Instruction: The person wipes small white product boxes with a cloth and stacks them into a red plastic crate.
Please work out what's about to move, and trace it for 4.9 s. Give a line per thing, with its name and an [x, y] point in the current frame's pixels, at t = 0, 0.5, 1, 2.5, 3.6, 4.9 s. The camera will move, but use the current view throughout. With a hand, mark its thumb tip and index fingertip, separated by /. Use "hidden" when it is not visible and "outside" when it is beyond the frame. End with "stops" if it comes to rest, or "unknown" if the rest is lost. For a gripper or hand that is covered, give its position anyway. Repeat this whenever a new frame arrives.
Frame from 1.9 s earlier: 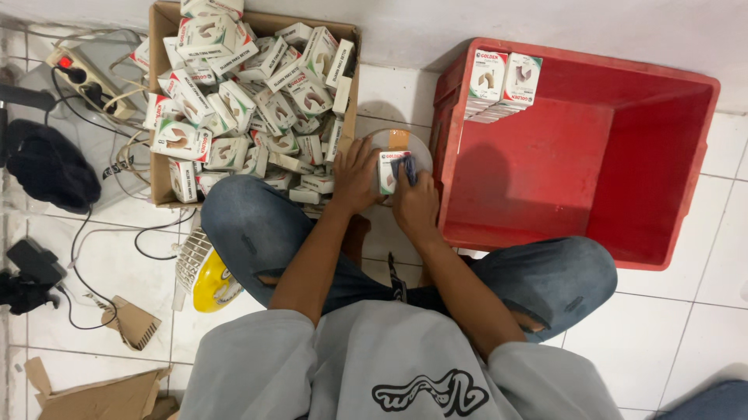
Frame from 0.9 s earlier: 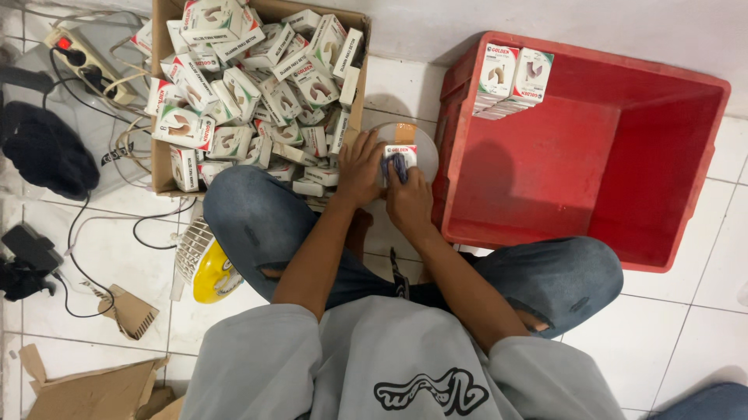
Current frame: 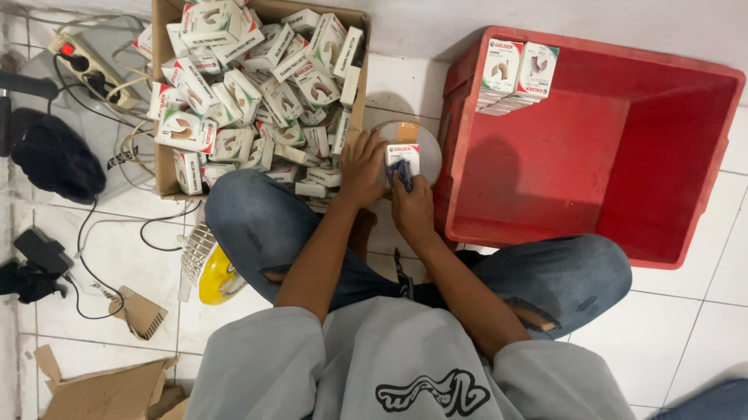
blue patterned cloth: [401, 173] [400, 167] [402, 169] [401, 173] [400, 152] [400, 153]
right hand: [396, 185]/[393, 173] [399, 181]/[393, 167] [402, 183]/[396, 170] [398, 185]/[395, 173] [399, 161]/[394, 153] [396, 162]/[391, 156]

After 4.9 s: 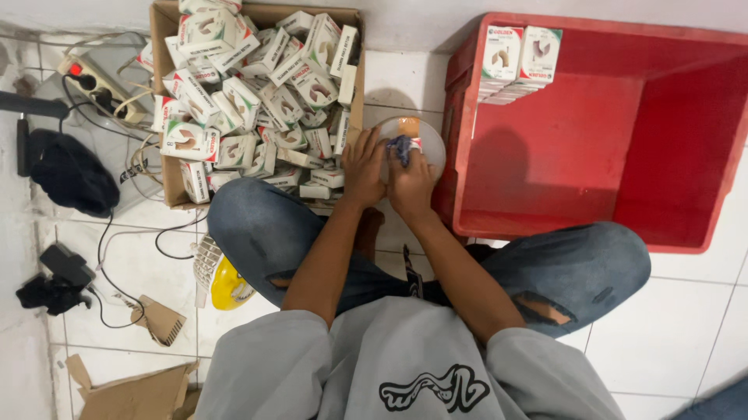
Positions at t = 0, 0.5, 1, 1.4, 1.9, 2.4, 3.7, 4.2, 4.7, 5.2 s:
blue patterned cloth: [400, 148] [413, 169] [404, 170] [403, 168] [404, 167] [405, 172] [401, 155] [404, 154] [409, 159] [414, 167]
left hand: [386, 179]/[388, 140] [399, 188]/[389, 141] [394, 186]/[389, 140] [390, 186]/[389, 141] [391, 186]/[389, 140] [394, 186]/[390, 141] [386, 186]/[388, 141] [386, 185]/[388, 143] [387, 185]/[390, 145] [394, 188]/[389, 145]
right hand: [396, 158]/[391, 152] [410, 183]/[406, 171] [402, 187]/[397, 174] [398, 184]/[395, 172] [400, 184]/[397, 171] [398, 190]/[396, 176] [400, 172]/[396, 158] [401, 171]/[398, 157] [404, 178]/[403, 163] [409, 187]/[406, 172]

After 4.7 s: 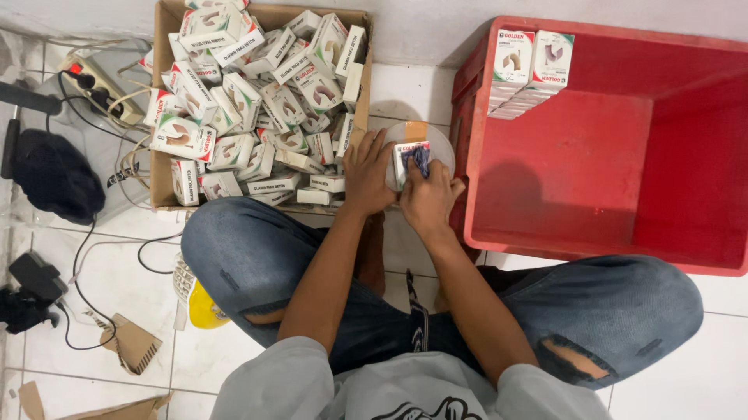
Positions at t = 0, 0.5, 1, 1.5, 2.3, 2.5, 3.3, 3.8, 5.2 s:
blue patterned cloth: [416, 160] [422, 169] [429, 171] [426, 158] [427, 171] [425, 153] [439, 162] [424, 158] [403, 170]
left hand: [392, 189]/[395, 144] [398, 193]/[394, 145] [399, 195]/[395, 147] [414, 192]/[407, 135] [416, 189]/[412, 137] [418, 184]/[414, 139] [405, 194]/[418, 140] [395, 193]/[398, 143] [388, 194]/[395, 141]
right hand: [410, 181]/[409, 164] [415, 191]/[412, 173] [421, 194]/[421, 176] [424, 174]/[425, 154] [421, 193]/[418, 170] [420, 176]/[417, 151] [432, 180]/[433, 159] [413, 179]/[416, 156] [401, 191]/[396, 170]

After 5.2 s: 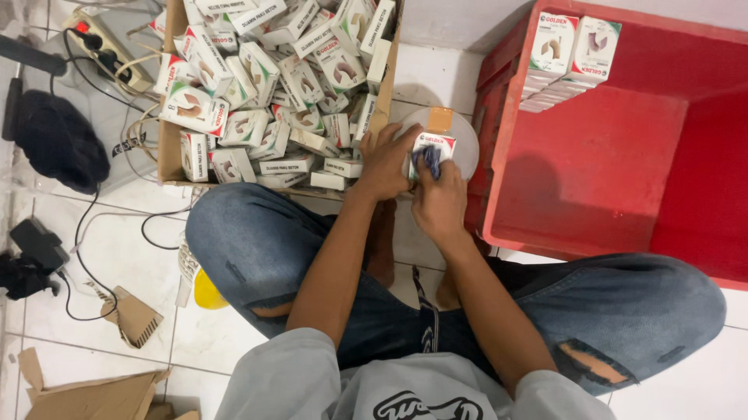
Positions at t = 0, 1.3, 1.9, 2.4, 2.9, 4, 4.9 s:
blue patterned cloth: [427, 160] [427, 156] [444, 145] [438, 147] [423, 165] [445, 168] [443, 170]
right hand: [422, 182]/[419, 159] [423, 182]/[418, 158] [439, 171]/[433, 148] [432, 175]/[428, 149] [433, 191]/[418, 186] [460, 194]/[444, 191] [454, 196]/[438, 192]

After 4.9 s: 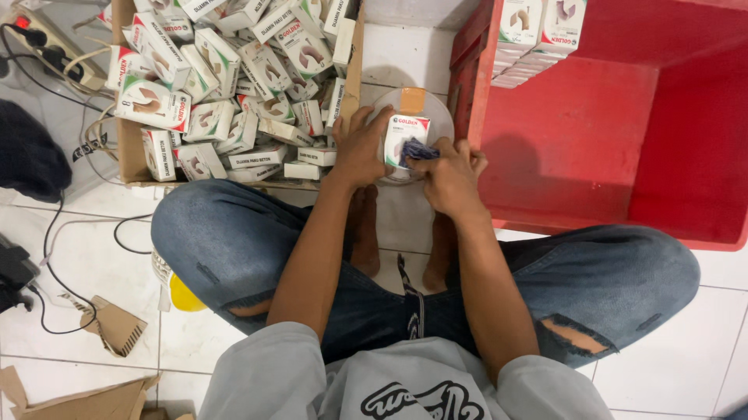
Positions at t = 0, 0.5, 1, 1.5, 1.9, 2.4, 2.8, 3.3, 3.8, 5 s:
small white product box: [407, 141] [406, 141] [406, 141] [403, 140] [405, 142] [406, 141] [398, 141] [396, 140] [441, 108] [471, 97]
blue patterned cloth: [418, 152] [422, 148] [409, 145] [402, 130] [426, 148] [421, 153] [437, 132] [435, 140] stops
left hand: [392, 171]/[393, 112] [391, 170]/[394, 113] [391, 170]/[393, 113] [392, 170]/[391, 111] [390, 170]/[392, 113] [391, 169]/[392, 113] [385, 167]/[383, 112] [378, 147]/[379, 131] [415, 130]/[413, 107] [497, 118]/[488, 117]
right hand: [431, 177]/[415, 175] [432, 178]/[416, 170] [416, 175]/[402, 161] [408, 159]/[390, 143] [422, 176]/[412, 154] [419, 180]/[410, 158] [425, 154]/[436, 129] [413, 157]/[414, 138] [456, 131]/[464, 110] [480, 110]/[484, 107]

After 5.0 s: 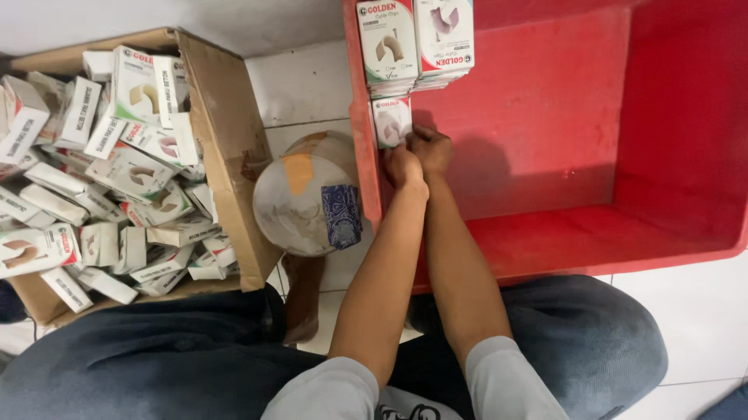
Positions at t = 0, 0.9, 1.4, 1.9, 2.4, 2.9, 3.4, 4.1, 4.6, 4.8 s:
small white product box: [393, 121] hidden hidden hidden hidden hidden hidden [384, 173] stops
small white product box: [132, 247] [132, 247] [132, 247] [132, 247] [128, 264] [129, 239] [287, 226] [276, 242] [272, 245] [280, 252]
left hand: [427, 145]/[419, 139] [357, 259]/[323, 167] outside [71, 336]/[75, 325] [81, 315]/[84, 305] [91, 336]/[77, 296] [256, 272]/[260, 242] [139, 355]/[138, 303] [290, 271]/[263, 224] [297, 279]/[277, 229]
right hand: [407, 135]/[413, 126] [448, 113]/[456, 101] [188, 248]/[180, 246] [78, 281]/[72, 261] [77, 269]/[81, 257] [119, 263]/[111, 247] [292, 263]/[301, 250] [316, 257]/[321, 236] [321, 247]/[322, 225] [314, 259]/[314, 236]

